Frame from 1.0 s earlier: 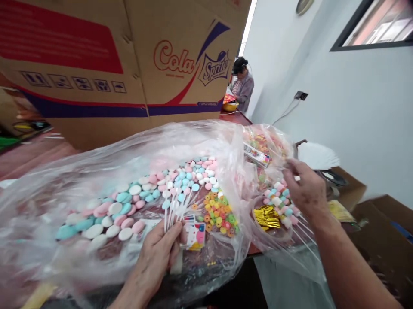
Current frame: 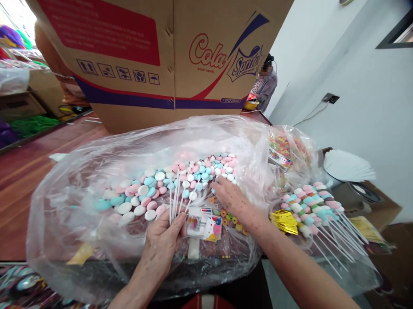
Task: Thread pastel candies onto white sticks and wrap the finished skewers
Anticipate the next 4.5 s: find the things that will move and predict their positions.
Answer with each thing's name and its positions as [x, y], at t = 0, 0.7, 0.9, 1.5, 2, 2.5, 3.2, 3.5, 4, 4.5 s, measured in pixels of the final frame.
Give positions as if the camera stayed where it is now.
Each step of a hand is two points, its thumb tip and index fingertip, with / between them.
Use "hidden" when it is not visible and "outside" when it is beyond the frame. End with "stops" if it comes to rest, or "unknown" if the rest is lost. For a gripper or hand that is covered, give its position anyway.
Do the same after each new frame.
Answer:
bunch of white sticks: [176, 197] [172, 195] [171, 197] [171, 198] [172, 198] [186, 204] [189, 203] [194, 203] [192, 201] [186, 200]
blue and white candy: hidden hidden hidden hidden hidden [208, 187] [211, 187] [208, 187] [194, 207] [194, 204]
left hand: [188, 212]/[184, 225] [184, 210]/[179, 226] [183, 211]/[179, 226] [183, 211]/[180, 226] [184, 211]/[180, 223] [186, 218]/[184, 230] [190, 217]/[188, 228] [193, 218]/[194, 228] [193, 217]/[193, 227] [189, 215]/[188, 227]
right hand: [216, 192]/[210, 191] [202, 185]/[197, 184] [197, 193]/[192, 194] [194, 197]/[190, 196] [193, 200]/[185, 198] [210, 189]/[211, 183] [212, 189]/[209, 183] [210, 193]/[204, 184] [198, 210]/[190, 199] [235, 192]/[228, 192]

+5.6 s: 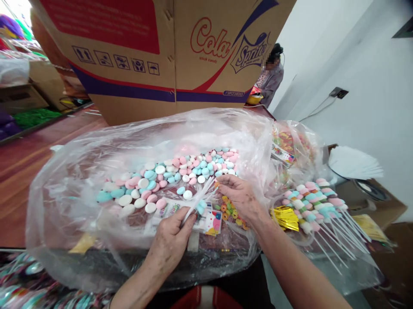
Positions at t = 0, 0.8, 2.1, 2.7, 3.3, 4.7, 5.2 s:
bunch of white sticks: [199, 197] [197, 197] [166, 189] [190, 195] [190, 195] [190, 193] [186, 189]
pastel candy skewer: [201, 207] [200, 204] [178, 195] [193, 201] [194, 200] [196, 199] [197, 195]
blue and white candy: [201, 207] [199, 205] [176, 197] [192, 203] stops
orange ring candy: [216, 184] [209, 193] [182, 187] [197, 195] [197, 194] hidden hidden
pink and white candy: hidden hidden hidden [207, 181] [210, 180] [199, 191] [200, 187]
left hand: [194, 216]/[198, 219] [195, 214]/[198, 219] [173, 208]/[171, 223] [185, 212]/[187, 217] [186, 211]/[190, 208] [192, 211]/[191, 222] [190, 208]/[189, 222]
right hand: [217, 186]/[217, 182] [211, 198]/[205, 192] [195, 184]/[194, 183] [206, 180]/[207, 178] [208, 184]/[209, 179] [201, 195]/[196, 188] [229, 186]/[227, 190]

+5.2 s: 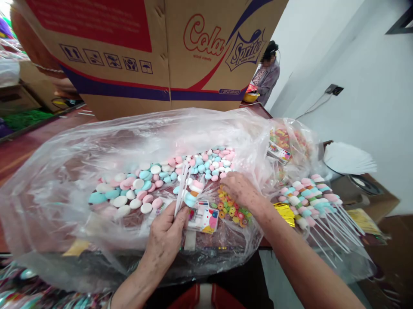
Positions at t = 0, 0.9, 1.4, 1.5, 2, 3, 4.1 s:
bunch of white sticks: [182, 189] [197, 195] [197, 194] [195, 195] [176, 190] [175, 192] [191, 195]
pastel candy skewer: [193, 194] [202, 201] [202, 200] [200, 201] [189, 192] [188, 193] [199, 194]
blue and white candy: [190, 200] [198, 207] [198, 206] [197, 206] [184, 200] [183, 202] [192, 205]
pink and white candy: [196, 186] [207, 194] [206, 194] [203, 195] [193, 185] [191, 187] hidden
left hand: [187, 208]/[186, 221] [193, 215]/[198, 216] [193, 213]/[197, 219] [193, 213]/[195, 222] [182, 209]/[180, 224] [179, 211]/[176, 226] [187, 213]/[192, 212]
right hand: [226, 184]/[224, 188] [217, 183]/[214, 180] [214, 191]/[204, 188] [212, 195]/[201, 191] [217, 173]/[217, 174] [208, 182]/[204, 180] [213, 184]/[208, 182]

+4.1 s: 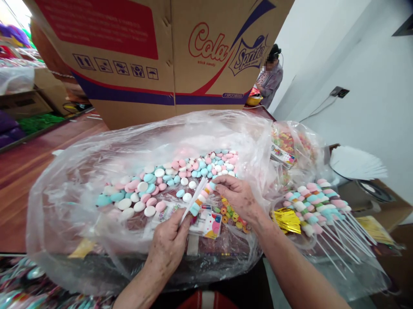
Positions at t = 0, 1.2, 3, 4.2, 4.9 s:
bunch of white sticks: [194, 198] [195, 197] hidden [114, 224] [166, 194]
pastel candy skewer: [202, 197] [202, 204] [312, 202] hidden hidden
left hand: [190, 217]/[195, 216] [190, 216]/[191, 225] unknown
right hand: [216, 188]/[211, 185] [213, 197]/[205, 192] [313, 186]/[304, 181] [166, 187]/[163, 186] [166, 192]/[166, 192]

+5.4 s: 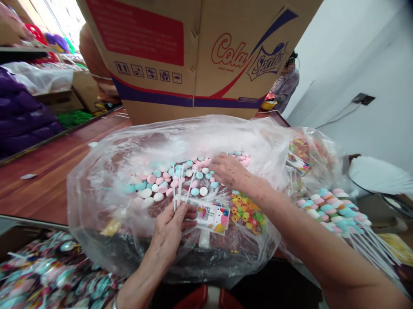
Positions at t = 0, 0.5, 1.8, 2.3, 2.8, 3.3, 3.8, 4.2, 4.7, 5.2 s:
bunch of white sticks: [178, 191] [179, 188] [186, 195] [189, 196] [191, 196] [202, 199] [204, 197] [206, 197] [203, 200] [200, 195]
blue and white candy: hidden hidden hidden hidden hidden [227, 183] [227, 184] [224, 184] [219, 191] [209, 202]
left hand: [191, 202]/[191, 209] [194, 201]/[192, 208] [197, 207]/[196, 219] [198, 209]/[196, 227] [198, 210]/[196, 228] [202, 214]/[196, 233] [203, 213]/[197, 229] [204, 214]/[200, 228] [204, 216]/[201, 230] [205, 212]/[203, 223]
right hand: [212, 175]/[209, 175] [228, 167]/[223, 167] [216, 181]/[213, 179] [223, 189]/[219, 190] [225, 192]/[217, 191] [228, 185]/[231, 181] [228, 187]/[230, 181] [225, 189]/[221, 183] [221, 196]/[214, 187] [217, 202]/[207, 190]

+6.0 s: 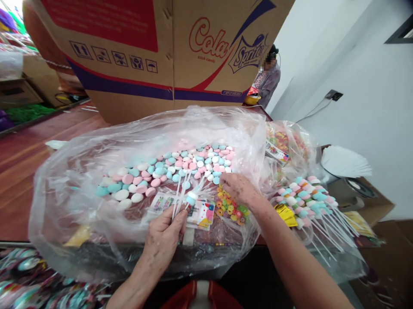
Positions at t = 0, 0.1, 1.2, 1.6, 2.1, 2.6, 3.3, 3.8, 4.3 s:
bunch of white sticks: [179, 196] [179, 195] [194, 200] [197, 200] [197, 199] [177, 196] stops
partly threaded candy skewer: [191, 198] [192, 199] [201, 203] [202, 204] [203, 201] [190, 197] stops
blue and white candy: [191, 198] [192, 199] [201, 203] [202, 204] [203, 201] [188, 198] stops
yellow ring candy: hidden hidden [219, 182] [218, 183] [210, 191] [193, 191] stops
left hand: [187, 211]/[186, 224] [187, 211]/[186, 224] [193, 216]/[197, 218] [194, 215]/[199, 215] [196, 214]/[200, 215] [183, 211]/[180, 227] stops
right hand: [226, 184]/[223, 189] [226, 185]/[221, 188] [221, 185]/[219, 184] [220, 188]/[217, 183] [213, 195]/[209, 189] [222, 179]/[216, 176] [228, 170]/[225, 169] [226, 179]/[224, 178] [227, 180]/[222, 179]

